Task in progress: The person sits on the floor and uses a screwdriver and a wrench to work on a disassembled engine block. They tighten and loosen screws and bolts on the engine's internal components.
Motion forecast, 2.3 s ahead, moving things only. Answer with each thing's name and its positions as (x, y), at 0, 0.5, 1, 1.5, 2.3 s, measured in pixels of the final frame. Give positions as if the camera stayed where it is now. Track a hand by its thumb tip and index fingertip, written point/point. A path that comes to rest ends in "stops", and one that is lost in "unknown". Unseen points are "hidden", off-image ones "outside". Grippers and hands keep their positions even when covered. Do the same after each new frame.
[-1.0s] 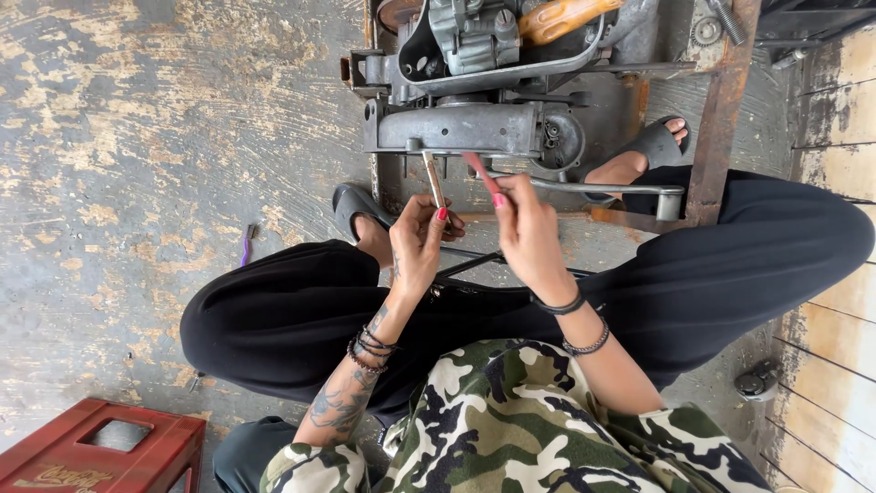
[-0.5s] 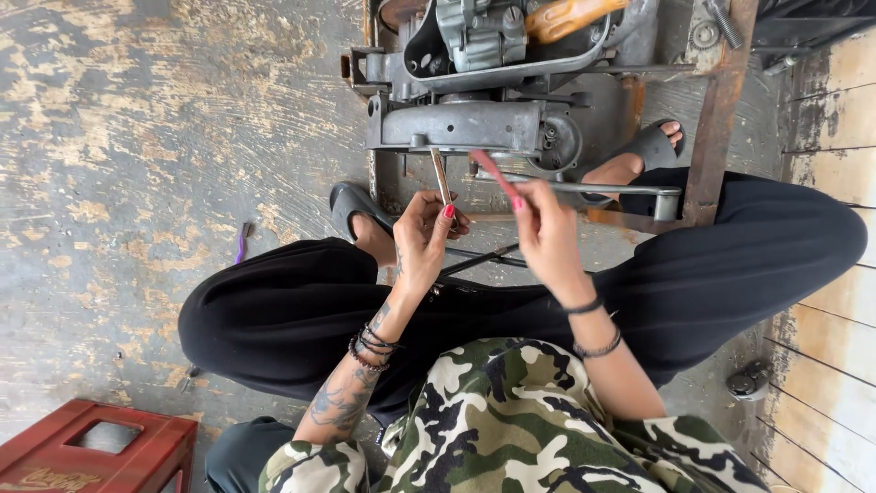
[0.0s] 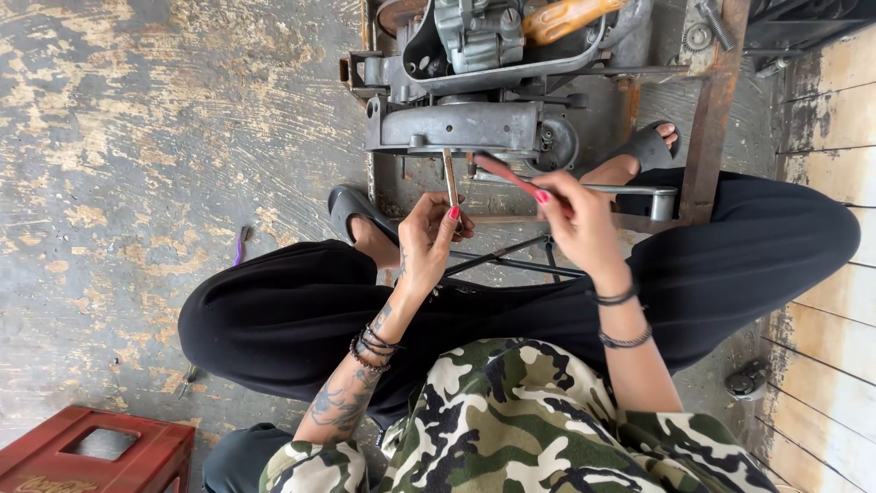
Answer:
thin flat metal part: (450, 181) (462, 182) (475, 187) stops
red-handled small brush: (513, 178) (592, 169) (532, 170) (520, 187) (516, 195)
left hand: (455, 210)/(461, 203) (462, 212)/(468, 208) (470, 217)/(475, 216) (470, 210)/(474, 214) (466, 209)/(474, 209)
right hand: (539, 192)/(525, 186) (615, 186)/(604, 183) (551, 173)/(542, 172) (541, 195)/(535, 199) (537, 206)/(533, 202)

